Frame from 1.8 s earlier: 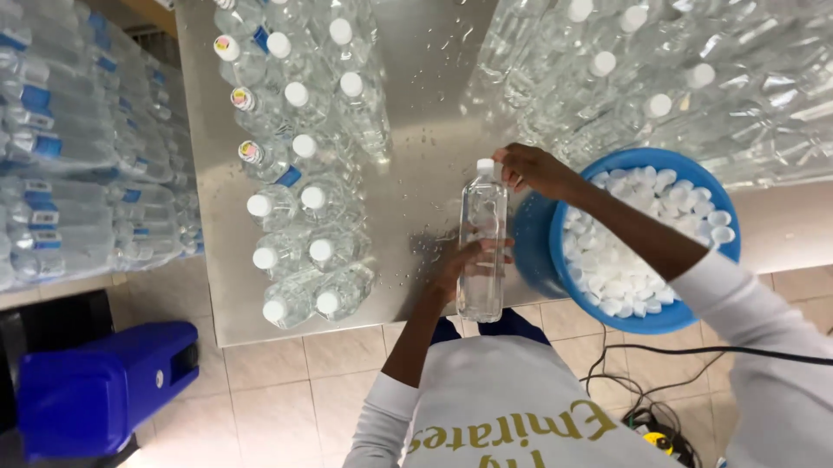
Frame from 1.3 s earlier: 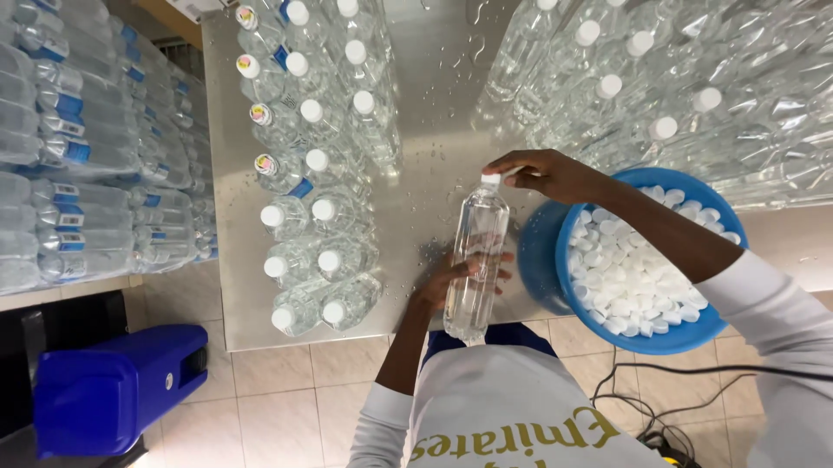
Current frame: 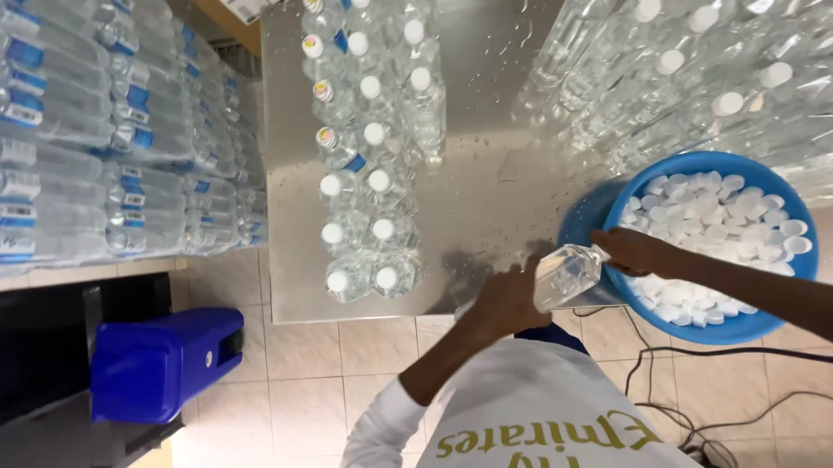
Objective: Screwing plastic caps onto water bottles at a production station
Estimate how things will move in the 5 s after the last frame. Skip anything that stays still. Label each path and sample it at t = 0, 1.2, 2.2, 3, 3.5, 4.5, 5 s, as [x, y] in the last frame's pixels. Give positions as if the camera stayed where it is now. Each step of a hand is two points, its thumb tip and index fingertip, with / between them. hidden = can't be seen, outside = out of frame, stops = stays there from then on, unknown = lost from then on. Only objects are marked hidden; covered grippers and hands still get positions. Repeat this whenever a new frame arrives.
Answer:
clear water bottle with white cap: [547, 283] [423, 146] stops
clear water bottle with white cap: hidden hidden [552, 252] [542, 334] [521, 277] [423, 190] [423, 190]
clear water bottle with white cap: [599, 62] [599, 62] [599, 62] [599, 62] [597, 63] [595, 63] [523, 135]
left hand: [557, 320]/[539, 257] [475, 216]/[469, 206] [552, 288]/[566, 242] [520, 343]/[560, 349] [543, 301]/[526, 248] [445, 230]/[436, 219] [555, 227]/[516, 173]

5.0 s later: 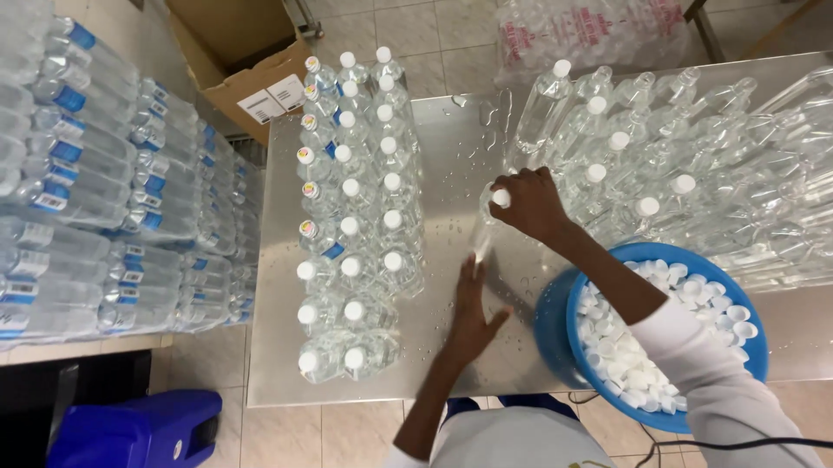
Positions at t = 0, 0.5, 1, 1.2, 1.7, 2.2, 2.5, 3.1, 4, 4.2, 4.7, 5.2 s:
clear water bottle with white cap: [488, 227] [529, 318] [533, 333] [551, 333] [526, 410] [501, 356] [442, 342] [404, 312] [404, 312] [404, 312] [416, 314] [426, 314]
bunch of capped water bottles: [357, 221] [357, 221] [357, 221] [357, 221] [357, 221] [357, 221] [357, 221] [357, 221] [357, 221] [364, 283] [375, 286] [381, 289]
left hand: [515, 311]/[481, 261] [533, 312]/[520, 299] [523, 332]/[510, 324] [534, 353]/[522, 328] [503, 415]/[546, 423] [513, 374]/[502, 330] [476, 348]/[434, 326] [427, 338]/[427, 334] [391, 413]/[343, 406] [376, 392]/[310, 361] [347, 366]/[332, 324] [343, 364]/[342, 337]
right hand: [490, 205]/[498, 194] [533, 238]/[525, 227] [540, 257]/[522, 240] [548, 268]/[526, 260] [581, 357]/[584, 342] [567, 307]/[581, 328] [454, 329]/[453, 312] [483, 295]/[471, 282] [467, 320]/[471, 264] [425, 379]/[456, 307] [396, 363]/[419, 325] [423, 334]/[429, 329]

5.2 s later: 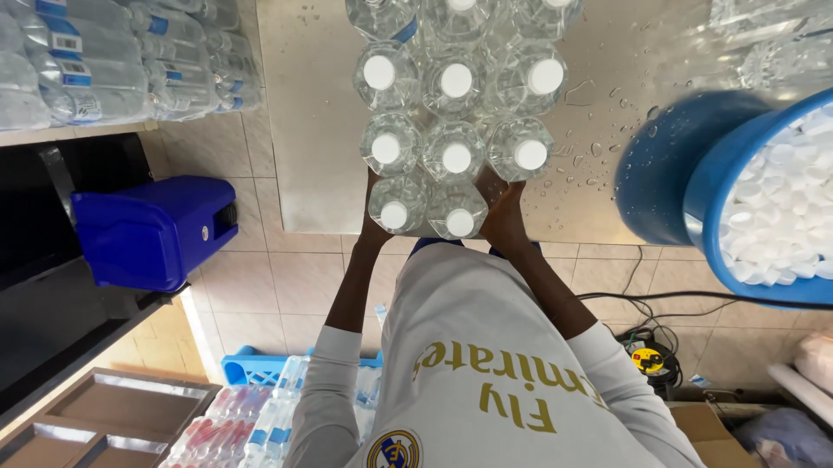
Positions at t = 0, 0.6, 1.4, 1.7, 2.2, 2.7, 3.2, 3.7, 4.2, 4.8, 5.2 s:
clear water bottle with white cap: [521, 151] [522, 129] [511, 133] [512, 141] [501, 137] [509, 131] [507, 128] [507, 116] [513, 109] [525, 123] [525, 123]
bunch of capped water bottles: [456, 104] [459, 25] [456, 17] [453, 21] [448, 3] outside outside outside outside [443, 26] [444, 86]
left hand: [411, 210]/[402, 169] [383, 144]/[389, 115] [333, 7]/outside [353, 133]/[340, 88] [435, 226]/[383, 135] [445, 216]/[397, 124] [318, 131]/[328, 74] [327, 29]/outside [324, 30]/[354, 14] [335, 22]/outside [361, 77]/[365, 44]
right hand: [504, 173]/[504, 161] [460, 190]/[517, 131] [570, 50]/outside [510, 205]/[577, 95] [460, 207]/[525, 130] [446, 201]/[516, 107] [476, 169]/[539, 82] [480, 147]/[535, 68] [473, 143]/[531, 69] [586, 30]/outside outside

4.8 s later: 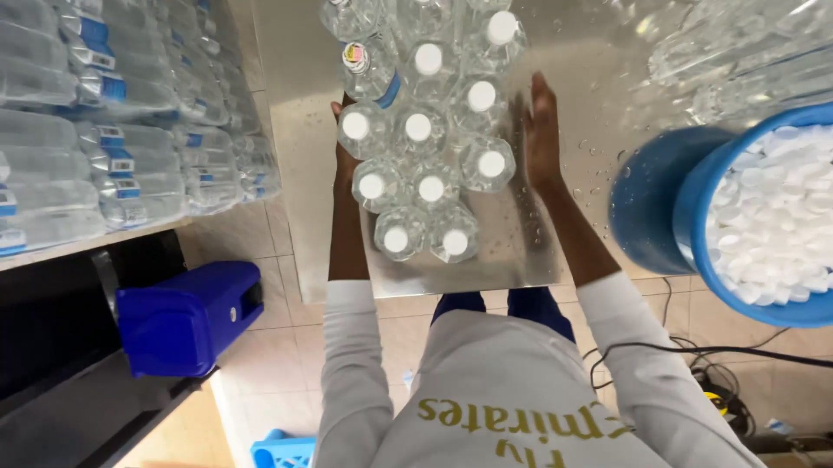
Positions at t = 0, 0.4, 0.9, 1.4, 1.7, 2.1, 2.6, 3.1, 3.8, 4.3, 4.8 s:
clear water bottle with white cap: hidden hidden hidden hidden hidden hidden hidden [750, 60] [705, 293] [643, 324] [616, 295]
bunch of capped water bottles: [422, 117] [430, 161] [413, 155] [411, 130] [418, 129] [416, 127] [410, 108] stops
left hand: [330, 126]/[338, 96] [356, 165]/[357, 140] [360, 177]/[349, 146] [299, 28]/[329, 6] outside outside [277, 127]/[277, 93] [546, 362]/[554, 305] [700, 338]/[708, 262] [639, 362]/[666, 296] [632, 345]/[617, 260]
right hand: [535, 105]/[533, 77] [519, 77]/[501, 48] [507, 52]/[486, 10] [563, 5]/outside outside outside [648, 63]/[647, 39] [789, 23]/[814, 6] [816, 259]/[784, 220] [775, 312]/[775, 278] [704, 243]/[729, 275]

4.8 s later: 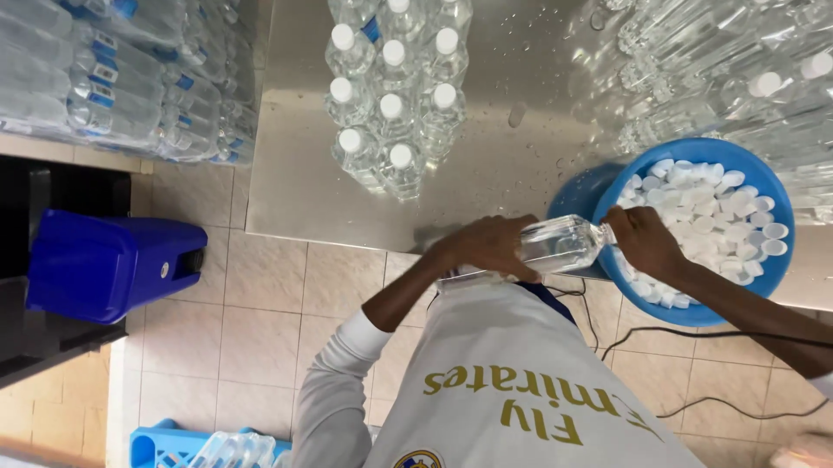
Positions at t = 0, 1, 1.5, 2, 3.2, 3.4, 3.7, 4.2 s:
clear water bottle with white cap: [534, 250] [448, 171] [435, 171] hidden hidden hidden hidden hidden
clear water bottle with white cap: [709, 114] hidden hidden [711, 105] [552, 229] [552, 228] [533, 272] [506, 242]
left hand: [536, 283]/[540, 223] [452, 199]/[366, 183] [428, 194]/[351, 180] [404, 205]/[359, 207] [556, 258]/[587, 191] [547, 258]/[575, 191] [511, 295]/[555, 252] [543, 268]/[553, 211]
right hand: [606, 211]/[624, 246] [449, 168]/[453, 145] [456, 193]/[461, 150] [746, 79]/[771, 70] [624, 188]/[645, 203] [624, 182]/[659, 208] [612, 280]/[612, 253] [572, 223]/[566, 229]

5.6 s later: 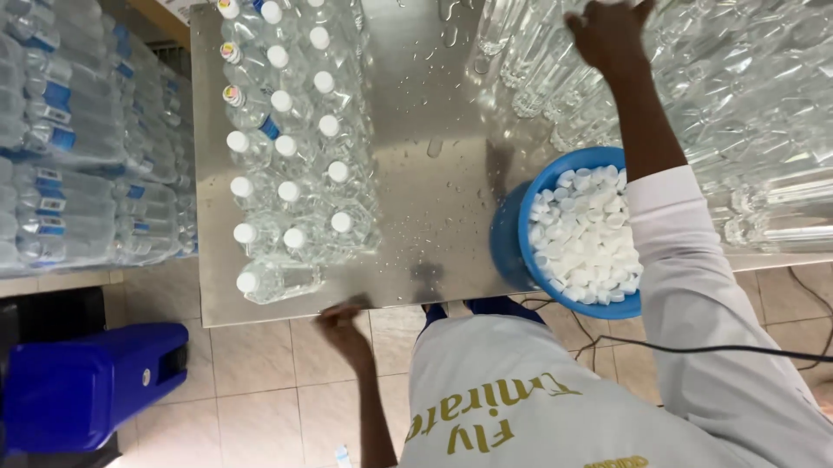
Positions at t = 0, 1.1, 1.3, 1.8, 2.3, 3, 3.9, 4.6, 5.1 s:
clear water bottle with white cap: [560, 72] [469, 237] [472, 237] [478, 257] [498, 230] [477, 273] [420, 275] [331, 293] [327, 286]
left hand: [347, 310]/[342, 310] [479, 224]/[475, 217] [485, 231]/[490, 218] [478, 258]/[503, 238] [515, 257]/[491, 204] [475, 296]/[486, 248] [437, 288]/[401, 262] [358, 293]/[318, 309] [441, 295]/[439, 289]
right hand: [556, 23]/[581, 14] [509, 164]/[500, 156] [499, 156]/[482, 141] [512, 179]/[513, 178] [537, 178]/[545, 190] [523, 221]/[528, 203] [425, 252]/[424, 242] [388, 185]/[375, 166] unknown

